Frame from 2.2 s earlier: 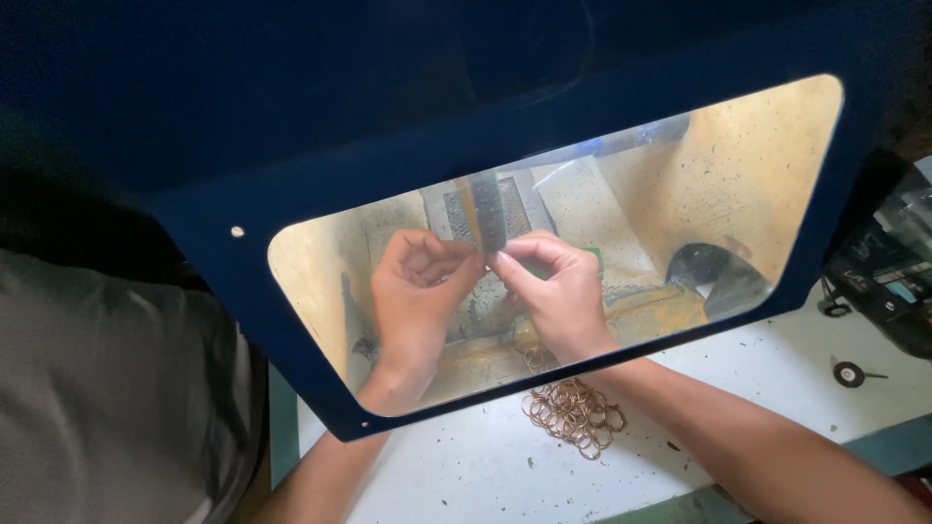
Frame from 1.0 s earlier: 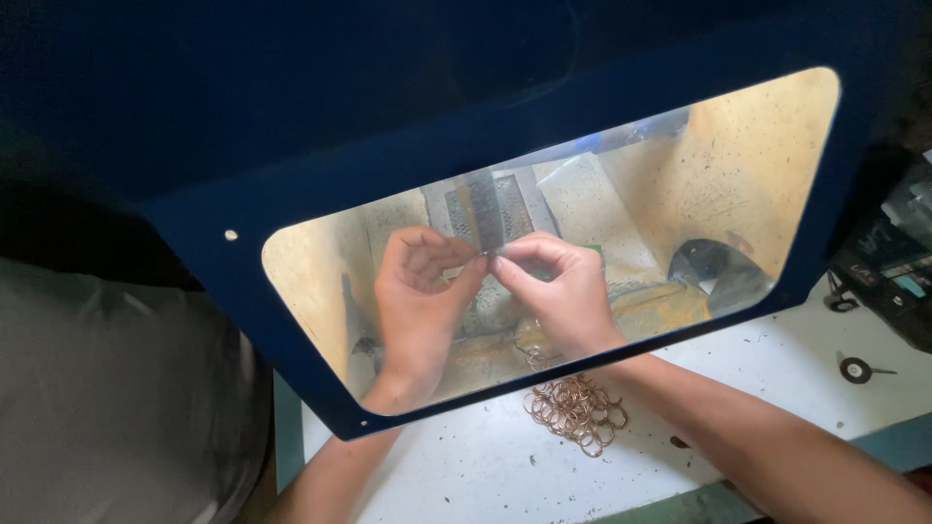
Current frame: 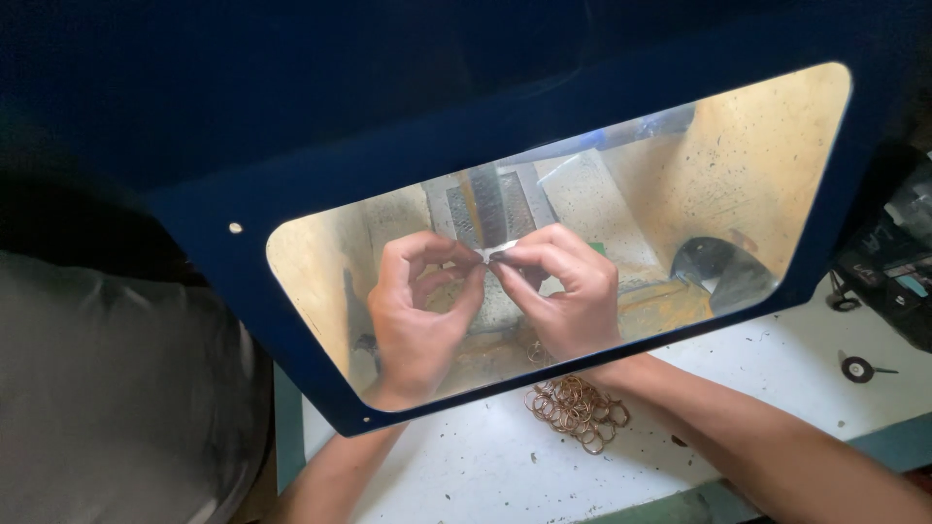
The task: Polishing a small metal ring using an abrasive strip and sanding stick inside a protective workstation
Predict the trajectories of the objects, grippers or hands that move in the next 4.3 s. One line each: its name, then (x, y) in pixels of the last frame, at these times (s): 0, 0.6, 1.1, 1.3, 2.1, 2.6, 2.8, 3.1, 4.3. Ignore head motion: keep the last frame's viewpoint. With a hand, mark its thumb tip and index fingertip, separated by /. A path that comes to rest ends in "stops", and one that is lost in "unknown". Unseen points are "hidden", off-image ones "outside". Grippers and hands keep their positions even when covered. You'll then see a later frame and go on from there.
left hand: (487, 270)/(451, 245) (476, 250)/(439, 233) (482, 253)/(450, 234) (487, 251)/(458, 234) (483, 248)/(458, 230) (491, 273)/(454, 254) (497, 278)/(458, 257) (486, 269)/(443, 245) (479, 254)/(455, 243)

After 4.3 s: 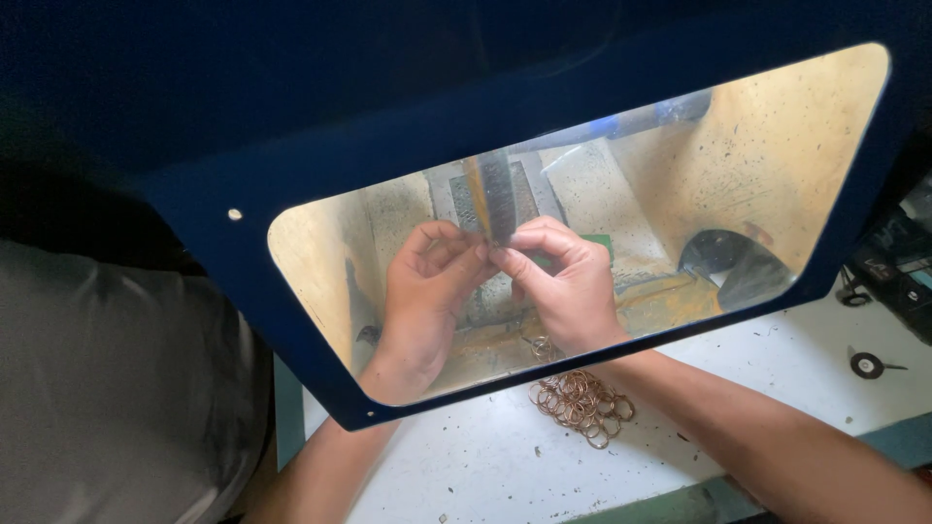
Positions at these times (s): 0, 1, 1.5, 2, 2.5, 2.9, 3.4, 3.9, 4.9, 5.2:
small metal ring: (489, 249) (495, 249) (492, 245) (493, 247) (492, 246) (508, 261) (579, 306) (653, 354) stops
left hand: (486, 247)/(461, 235) (489, 249)/(453, 231) (494, 240)/(462, 219) (496, 243)/(469, 219) (495, 242)/(469, 217) (471, 242)/(448, 219) (459, 249)/(442, 221) (455, 242)/(443, 226) (459, 245)/(454, 232) (457, 246)/(453, 229)
right hand: (494, 249)/(492, 251) (498, 257)/(501, 245) (493, 248)/(492, 247) (493, 253)/(497, 246) (489, 246)/(494, 244) (512, 262)/(510, 256) (626, 329)/(607, 329) (654, 395)/(654, 345) (470, 420)/(450, 367) (501, 357)/(467, 346)

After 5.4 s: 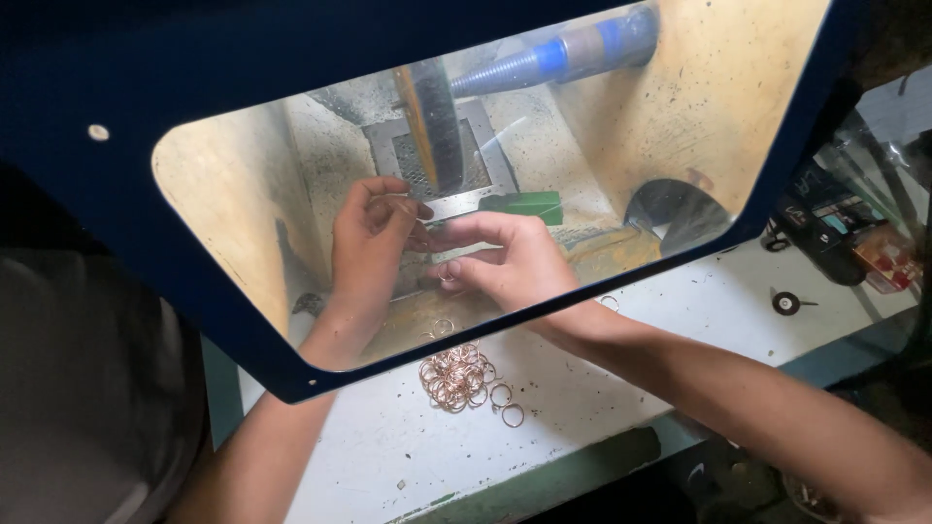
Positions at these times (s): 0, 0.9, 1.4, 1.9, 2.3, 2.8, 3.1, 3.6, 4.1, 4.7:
small metal ring: hidden (444, 243) (451, 206) (442, 202) (433, 203) (427, 204) (436, 212) (452, 216) (451, 197) (435, 197)
left hand: (410, 206)/(408, 187) (422, 198)/(424, 192) (448, 215)/(434, 191) (433, 191)/(415, 176) (427, 192)/(402, 175) (418, 195)/(387, 185) (427, 215)/(395, 173) (445, 221)/(417, 191) (444, 192)/(414, 183) (427, 192)/(395, 185)
right hand: (447, 272)/(432, 235) (449, 255)/(449, 234) (454, 202)/(460, 201) (449, 193)/(439, 204) (441, 196)/(439, 209) (426, 188)/(426, 206) (443, 211)/(439, 225) (465, 218)/(458, 223) (456, 194)/(452, 195) (441, 194)/(436, 200)

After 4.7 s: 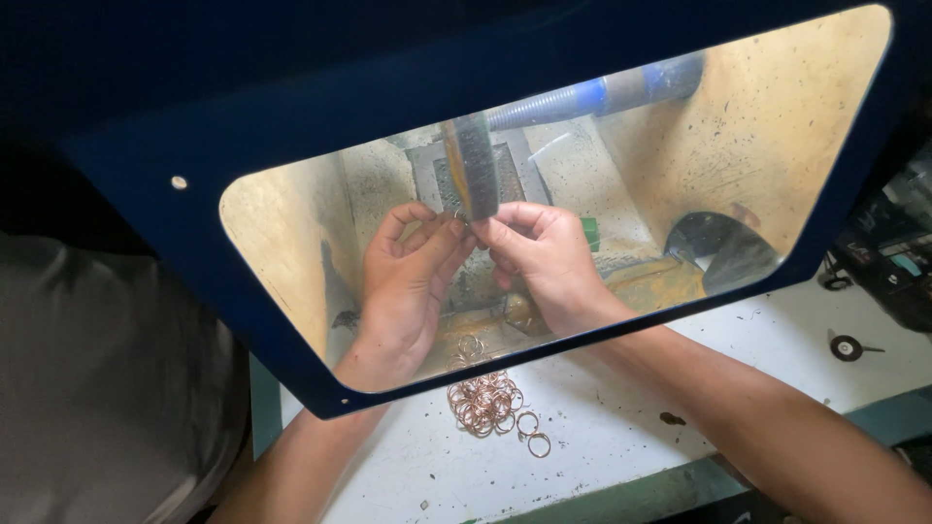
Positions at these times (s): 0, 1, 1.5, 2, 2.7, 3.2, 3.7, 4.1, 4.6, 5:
small metal ring: (469, 226) (484, 244) (479, 235) (461, 225) (482, 257) (486, 234) (479, 233) (474, 233) (476, 238) (488, 257)
left hand: (461, 222)/(431, 213) (474, 248)/(447, 204) (462, 225)/(444, 200) (457, 227)/(437, 200) (470, 254)/(467, 237) (480, 241)/(461, 225) (477, 234)/(451, 212) (475, 233)/(452, 209) (476, 250)/(460, 220) (487, 262)/(486, 263)
right hand: (474, 222)/(470, 228) (497, 239)/(486, 240) (488, 237)/(476, 225) (465, 243)/(459, 222) (495, 256)/(486, 242) (498, 240)/(482, 237) (483, 232)/(473, 225) (479, 227)/(469, 227) (478, 244)/(469, 238) (490, 255)/(481, 250)

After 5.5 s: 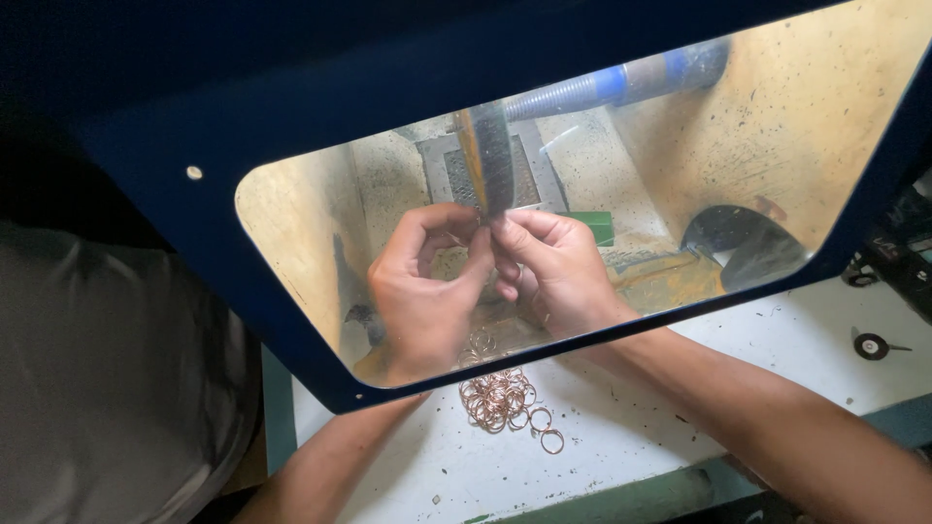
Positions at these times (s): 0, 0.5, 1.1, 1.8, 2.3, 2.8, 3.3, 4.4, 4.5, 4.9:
small metal ring: (489, 223) (486, 219) (499, 249) (499, 247) (494, 228) (482, 228) (489, 235) (491, 244) (490, 240) (489, 224)
left hand: (487, 236)/(474, 213) (486, 228)/(471, 200) (495, 266)/(490, 243) (492, 257)/(490, 240) (481, 227)/(466, 215) (472, 228)/(460, 202) (483, 248)/(473, 222) (489, 255)/(482, 227) (491, 248)/(484, 222) (479, 221)/(455, 206)
right hand: (492, 221)/(479, 224) (495, 219)/(479, 223) (501, 257)/(490, 249) (513, 243)/(502, 243) (510, 219)/(490, 220) (488, 233)/(478, 217) (500, 243)/(491, 229) (492, 251)/(481, 249) (498, 250)/(486, 254) (496, 220)/(484, 224)

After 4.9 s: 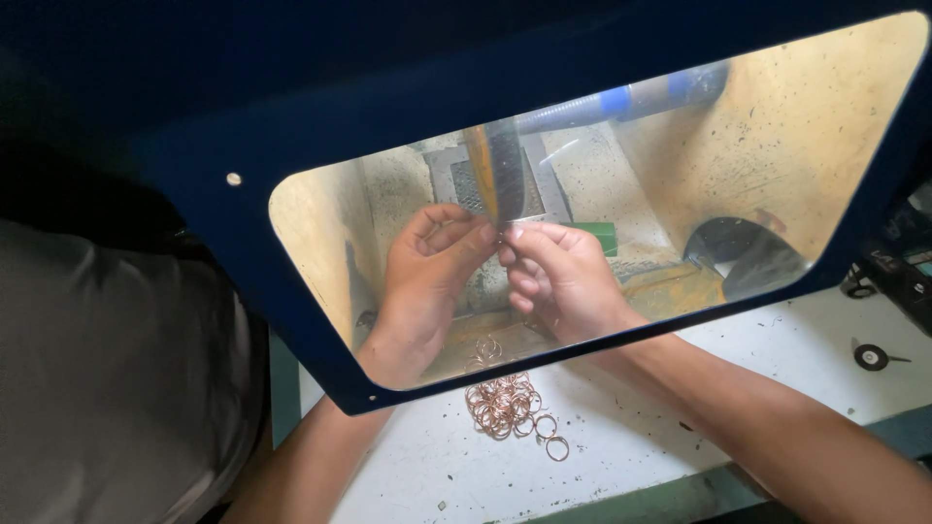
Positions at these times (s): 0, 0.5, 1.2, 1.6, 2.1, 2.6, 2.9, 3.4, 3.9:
small metal ring: (501, 234) (486, 234) (498, 249) (497, 230) (486, 228) (483, 232) (491, 250) (494, 242) (491, 232)
left hand: (491, 231)/(468, 217) (479, 233)/(454, 216) (496, 253)/(473, 237) (490, 232)/(454, 201) (485, 224)/(447, 200) (483, 238)/(437, 207) (500, 252)/(464, 240) (493, 248)/(449, 213) (488, 232)/(449, 203)
right hand: (508, 230)/(496, 234) (490, 227)/(486, 242) (501, 250)/(500, 246) (498, 236)/(498, 238) (493, 232)/(495, 242) (485, 243)/(488, 250) (495, 251)/(494, 257) (501, 246)/(506, 243) (499, 234)/(500, 230)

